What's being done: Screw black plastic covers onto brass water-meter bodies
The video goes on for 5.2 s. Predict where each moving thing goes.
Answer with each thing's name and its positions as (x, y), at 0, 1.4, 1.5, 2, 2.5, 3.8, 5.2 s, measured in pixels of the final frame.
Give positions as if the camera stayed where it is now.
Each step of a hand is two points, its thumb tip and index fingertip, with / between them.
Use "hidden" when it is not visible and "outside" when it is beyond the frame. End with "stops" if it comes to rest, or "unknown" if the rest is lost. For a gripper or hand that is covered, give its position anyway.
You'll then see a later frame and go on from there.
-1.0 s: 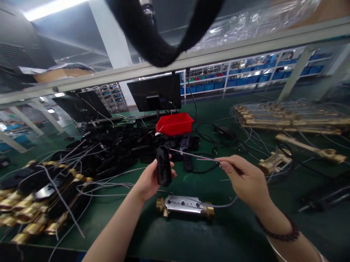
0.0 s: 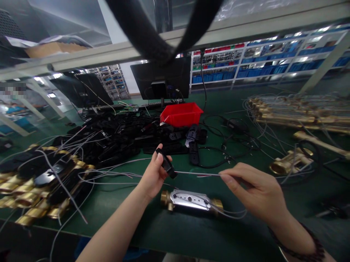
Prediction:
black plastic cover: (166, 163) (197, 172) (200, 173) (200, 177) (203, 181) (236, 185) (222, 195)
left hand: (161, 150)/(164, 147) (187, 175)/(192, 185) (189, 177)/(193, 185) (190, 180)/(190, 190) (196, 193)/(195, 167) (200, 179)/(197, 160) (200, 189)/(204, 190)
right hand: (222, 176)/(219, 179) (219, 171)/(212, 166) (219, 171)/(213, 166) (216, 175)/(210, 170) (209, 176)/(218, 179) (208, 185)/(204, 161) (215, 206)/(201, 183)

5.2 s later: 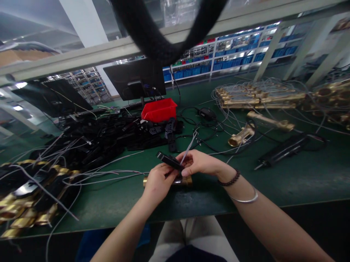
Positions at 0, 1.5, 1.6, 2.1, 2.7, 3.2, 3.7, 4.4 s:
brass water-meter body with grey wires: (171, 180) (171, 180) (171, 180) (171, 180) (165, 184) (164, 187) (164, 185) (170, 182)
black plastic cover: (172, 163) (167, 169) (168, 169) (167, 171) (166, 175) (166, 178) (166, 179) (170, 179)
left hand: (175, 170)/(179, 170) (156, 174)/(160, 163) (156, 174)/(160, 163) (155, 175)/(162, 168) (156, 178)/(164, 171) (154, 175)/(163, 168) (157, 175)/(165, 168) (167, 184)/(169, 172)
right hand: (182, 178)/(174, 165) (178, 174)/(177, 173) (178, 172)/(177, 173) (180, 174)/(173, 168) (180, 181)/(171, 174) (180, 184)/(174, 183) (179, 184)/(173, 182) (217, 163)/(219, 165)

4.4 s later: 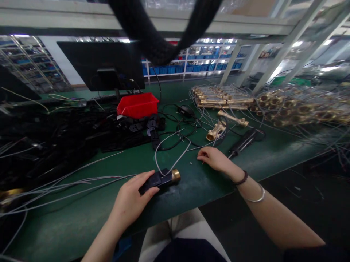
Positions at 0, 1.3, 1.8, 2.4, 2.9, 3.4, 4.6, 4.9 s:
brass water-meter body with grey wires: (159, 183) (159, 183) (152, 186) (153, 181) (155, 182) (159, 182) stops
black plastic cover: (156, 180) (156, 181) (147, 183) (151, 179) (152, 180) (156, 180) (154, 183) (155, 184)
black electric screwdriver: (243, 143) (243, 143) (243, 143) (243, 143) (247, 138) hidden (165, 126) (160, 123)
right hand: (198, 158)/(199, 159) (191, 164)/(191, 162) (150, 181)/(151, 182) (179, 146)/(175, 141) (238, 137)/(246, 130) (227, 141)/(236, 122) (146, 153)/(152, 135) (146, 149)/(149, 132)

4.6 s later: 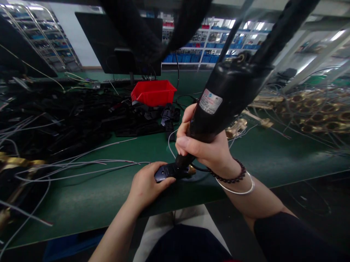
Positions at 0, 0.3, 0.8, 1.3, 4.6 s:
black electric screwdriver: (219, 109) (209, 106) (198, 113) (196, 113) (263, 142)
right hand: (177, 140)/(185, 122) (176, 136)/(179, 117) (171, 141)/(166, 116) (160, 143)/(162, 119) (228, 130)/(229, 128)

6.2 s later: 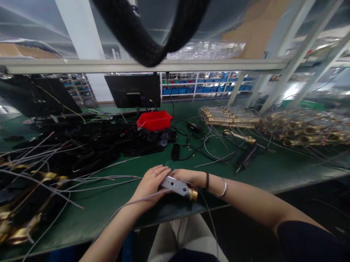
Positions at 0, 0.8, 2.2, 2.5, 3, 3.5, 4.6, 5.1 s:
black plastic cover: hidden hidden hidden hidden (155, 143) (167, 153) (150, 154) (150, 156)
left hand: (163, 187)/(169, 172) (174, 185)/(173, 172) (156, 159)/(154, 159) (143, 152)/(140, 151) (157, 148)/(154, 152) (167, 161)/(164, 157) (145, 151)/(152, 148) (147, 149)/(153, 148)

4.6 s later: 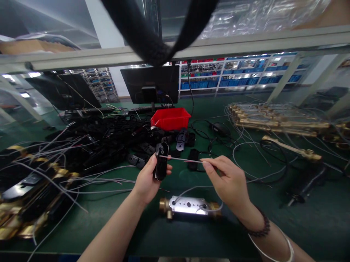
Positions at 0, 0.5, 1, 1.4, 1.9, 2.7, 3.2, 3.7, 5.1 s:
black plastic cover: (161, 161) (161, 164) (169, 169) (174, 172) (175, 176) (184, 174) (198, 176) (199, 162) (205, 180)
left hand: (156, 156)/(164, 154) (158, 156)/(165, 154) (166, 160)/(174, 162) (174, 165)/(179, 165) (175, 166)/(181, 166) (185, 176)/(188, 163) (202, 184)/(201, 173) (196, 168)/(192, 153) (206, 192)/(208, 192)
right hand: (205, 163)/(200, 161) (206, 163)/(202, 162) (202, 166)/(198, 167) (200, 167)/(196, 168) (201, 168)/(198, 167) (194, 165)/(198, 166) (252, 139)/(242, 141) (211, 169)/(204, 155) (219, 203)/(215, 180)

